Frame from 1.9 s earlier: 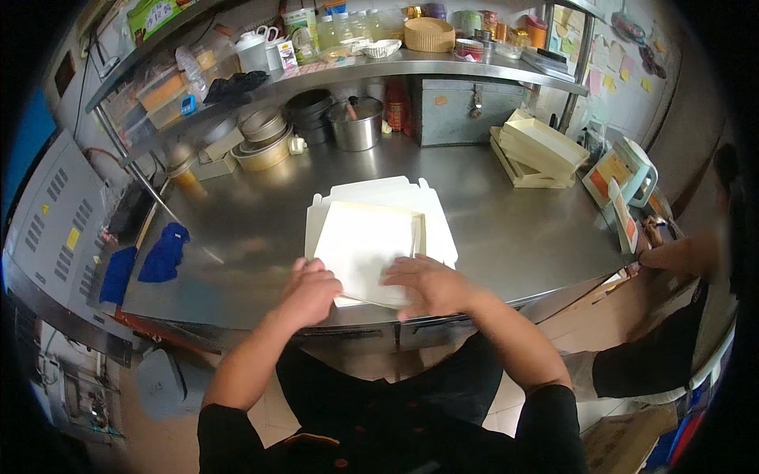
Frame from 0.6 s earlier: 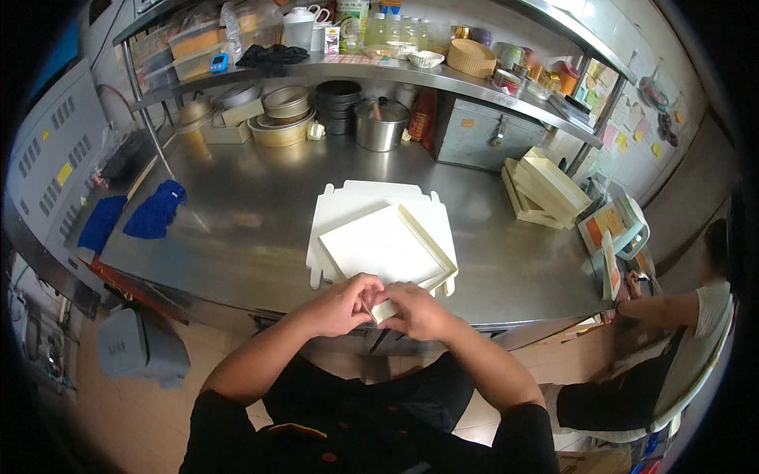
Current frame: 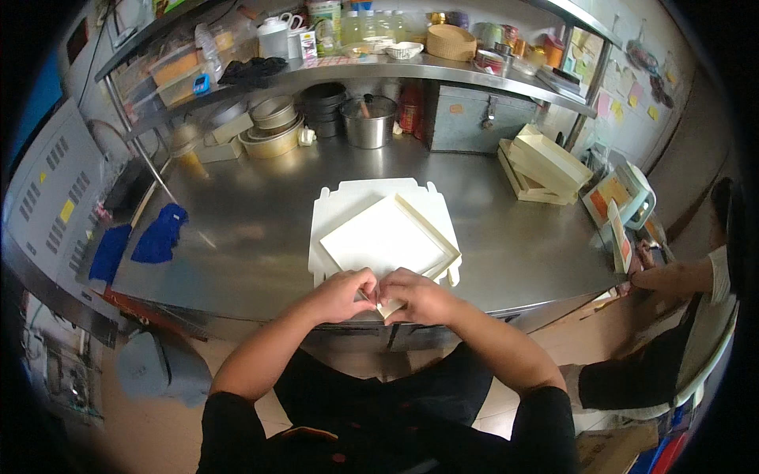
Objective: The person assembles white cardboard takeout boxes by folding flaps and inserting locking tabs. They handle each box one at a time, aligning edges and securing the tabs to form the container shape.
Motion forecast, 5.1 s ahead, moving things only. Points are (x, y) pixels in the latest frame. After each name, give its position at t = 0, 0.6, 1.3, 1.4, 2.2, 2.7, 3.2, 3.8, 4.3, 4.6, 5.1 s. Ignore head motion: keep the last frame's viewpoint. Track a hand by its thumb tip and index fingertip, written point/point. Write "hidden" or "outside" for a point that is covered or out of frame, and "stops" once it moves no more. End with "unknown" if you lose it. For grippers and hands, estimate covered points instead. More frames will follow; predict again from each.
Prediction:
white cardboard tray: (389, 249) (387, 247) (396, 256) (436, 261) (555, 155) stops
white cardboard box blank with tabs: (356, 199) (356, 199) (356, 199) (356, 199) (356, 199) (356, 199) (356, 199) (386, 239) (387, 242) (392, 242) (398, 240)
left hand: (373, 307)/(368, 291) (373, 320)/(371, 304) (404, 329)/(405, 324) (432, 335)/(439, 327) (365, 303)/(368, 275) (364, 298)/(366, 283) (344, 286)/(340, 253) (321, 272)/(309, 244) (306, 276)/(309, 257) (306, 275)/(311, 260) (355, 278)/(360, 272)
right hand: (387, 324)/(381, 304) (388, 329)/(389, 312) (425, 315)/(429, 295) (446, 313)/(446, 295) (433, 282)/(433, 263) (403, 297)/(402, 278) (415, 273)/(420, 252) (437, 261)/(451, 237) (419, 287)/(429, 263) (418, 301)/(417, 283) (407, 274)/(404, 273)

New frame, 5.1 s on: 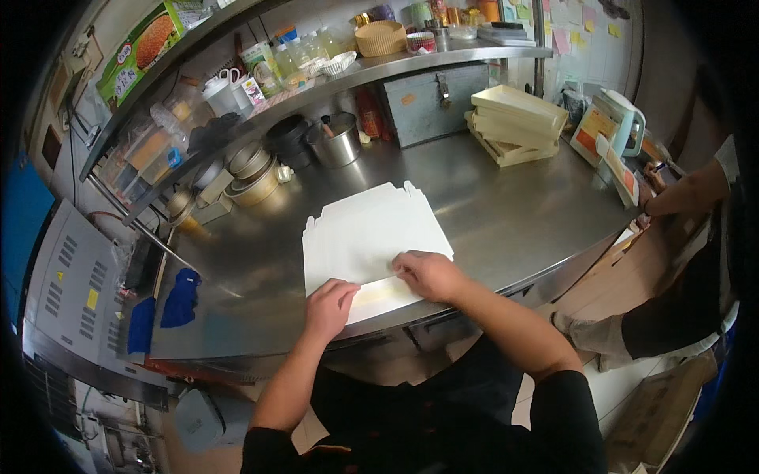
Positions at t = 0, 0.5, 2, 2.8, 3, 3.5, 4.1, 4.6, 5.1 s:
white cardboard box blank with tabs: (375, 249) (361, 248) (333, 260) (360, 248) (363, 247) (366, 244) (369, 246) (362, 249) (371, 250)
left hand: (354, 294)/(357, 287) (367, 298)/(366, 293) (298, 275)/(306, 273) (372, 304)/(373, 294) (370, 311)/(368, 305) (378, 294)/(375, 289) (382, 255)/(374, 236) (355, 294)/(365, 277) (364, 313)/(371, 306)
right hand: (402, 276)/(400, 276) (389, 289)/(391, 284) (432, 258)/(411, 251) (402, 288)/(397, 281) (398, 299)/(394, 288) (392, 295)/(393, 287) (380, 241)/(379, 229) (452, 234)/(435, 211) (419, 298)/(408, 292)

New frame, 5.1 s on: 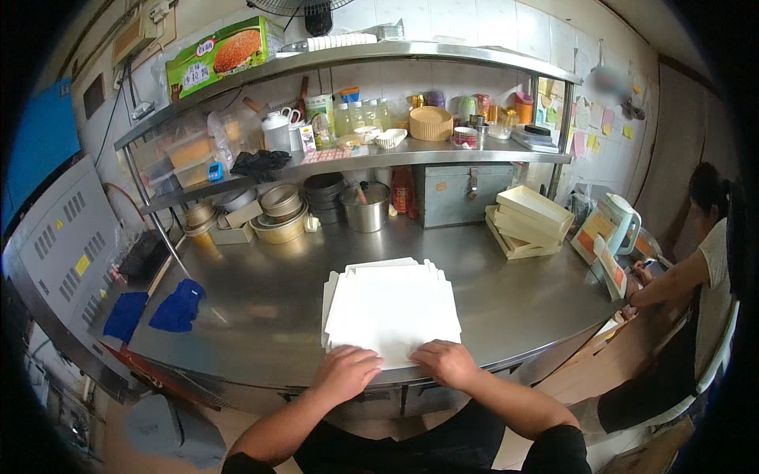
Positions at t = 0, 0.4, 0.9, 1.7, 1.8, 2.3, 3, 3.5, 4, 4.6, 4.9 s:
left hand: (373, 366)/(380, 361) (380, 361)/(388, 354) (383, 352)/(384, 343) (380, 354)/(390, 340) (367, 352)/(381, 341) (379, 365)/(383, 355) (373, 368)/(381, 356) (384, 348)/(381, 345) (389, 328)/(381, 302) (359, 355)/(356, 349) (347, 357)/(351, 353)
right hand: (423, 361)/(414, 355) (414, 355)/(410, 346) (398, 352)/(397, 347) (454, 310)/(447, 298) (458, 315)/(447, 301) (418, 358)/(411, 350) (396, 365)/(397, 356) (393, 350)/(395, 344) (390, 321)/(386, 312) (378, 352)/(369, 346) (372, 354)/(369, 350)

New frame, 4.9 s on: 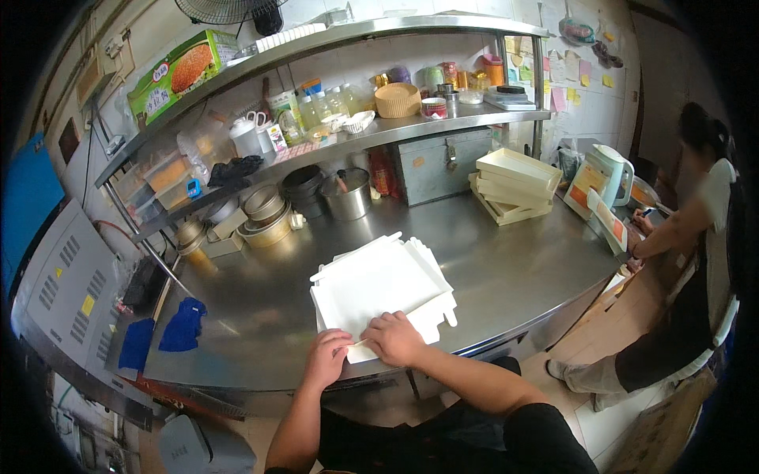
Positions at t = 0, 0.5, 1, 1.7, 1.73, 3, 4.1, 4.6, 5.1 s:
left hand: (347, 349)/(351, 344) (356, 349)/(353, 343) (355, 352)/(344, 333) (365, 361)/(368, 347) (365, 361)/(368, 348) (366, 366)/(368, 352) (369, 366)/(370, 351) (367, 366)/(363, 354) (370, 366)/(363, 357)
right hand: (371, 342)/(367, 339) (369, 347)/(367, 342) (373, 350)/(369, 345) (377, 361)/(376, 333) (377, 361)/(376, 333) (379, 359)/(376, 332) (381, 361)/(382, 338) (380, 367)/(377, 346) (384, 367)/(379, 347)

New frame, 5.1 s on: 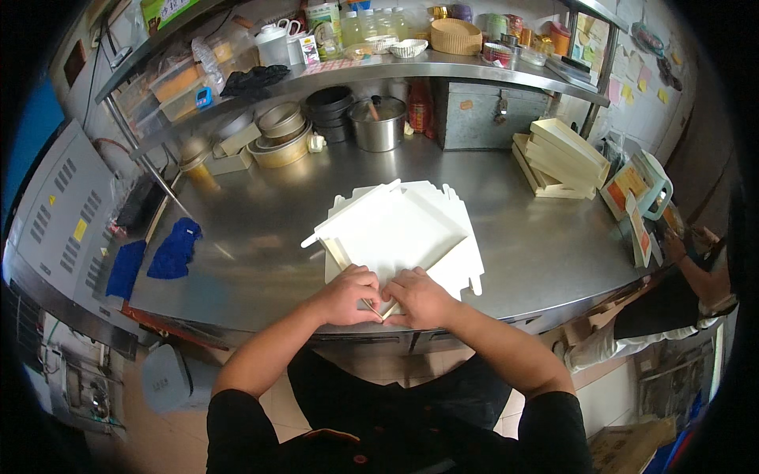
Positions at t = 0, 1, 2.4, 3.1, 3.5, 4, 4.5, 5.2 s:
white cardboard box blank with tabs: (389, 239) (388, 241) (392, 259) (393, 247) (394, 244) (396, 244) (401, 249) (386, 254)
left hand: (376, 321)/(371, 309) (380, 325)/(374, 308) (395, 325)/(382, 317) (393, 311)/(388, 305) (381, 316)/(378, 306) (379, 320)/(378, 311) (350, 297)/(364, 290) (356, 306)/(354, 289)
right hand: (391, 324)/(390, 301) (392, 323)/(389, 309) (430, 327)/(420, 319) (399, 308)/(399, 296) (397, 329)/(399, 312) (398, 331)/(398, 313) (422, 299)/(426, 292) (434, 300)/(437, 274)

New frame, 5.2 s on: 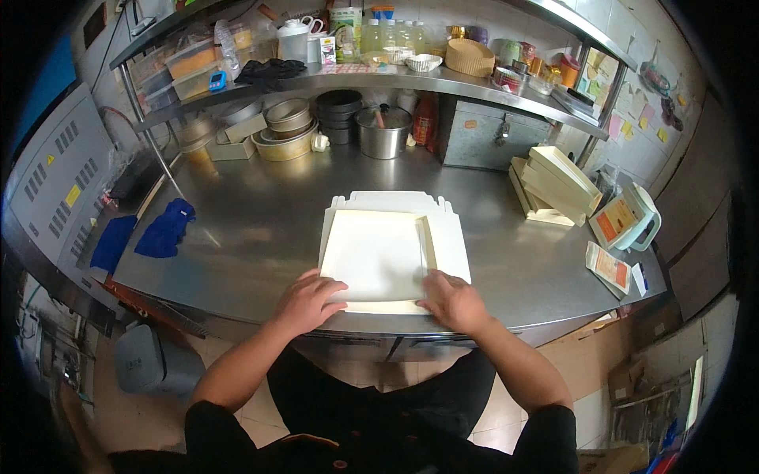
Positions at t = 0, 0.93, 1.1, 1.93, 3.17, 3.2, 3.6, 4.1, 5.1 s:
white cardboard box blank with tabs: (377, 257) (379, 248) (392, 249) (391, 247) (371, 243) (373, 243) (374, 248) (373, 250) (378, 254)
left hand: (343, 305)/(343, 288) (351, 293)/(349, 294) (363, 302)/(363, 300) (361, 316)/(369, 300) (345, 322)/(352, 311) (346, 322)/(351, 310) (356, 313)/(360, 295) (357, 317)/(360, 305) (371, 308)/(373, 302)
right hand: (419, 306)/(425, 282) (404, 294)/(402, 288) (377, 302)/(377, 295) (377, 316)/(380, 305) (383, 324)/(380, 311) (383, 324)/(379, 310) (373, 318)/(374, 307) (372, 320)/(377, 306) (394, 321)/(394, 306)

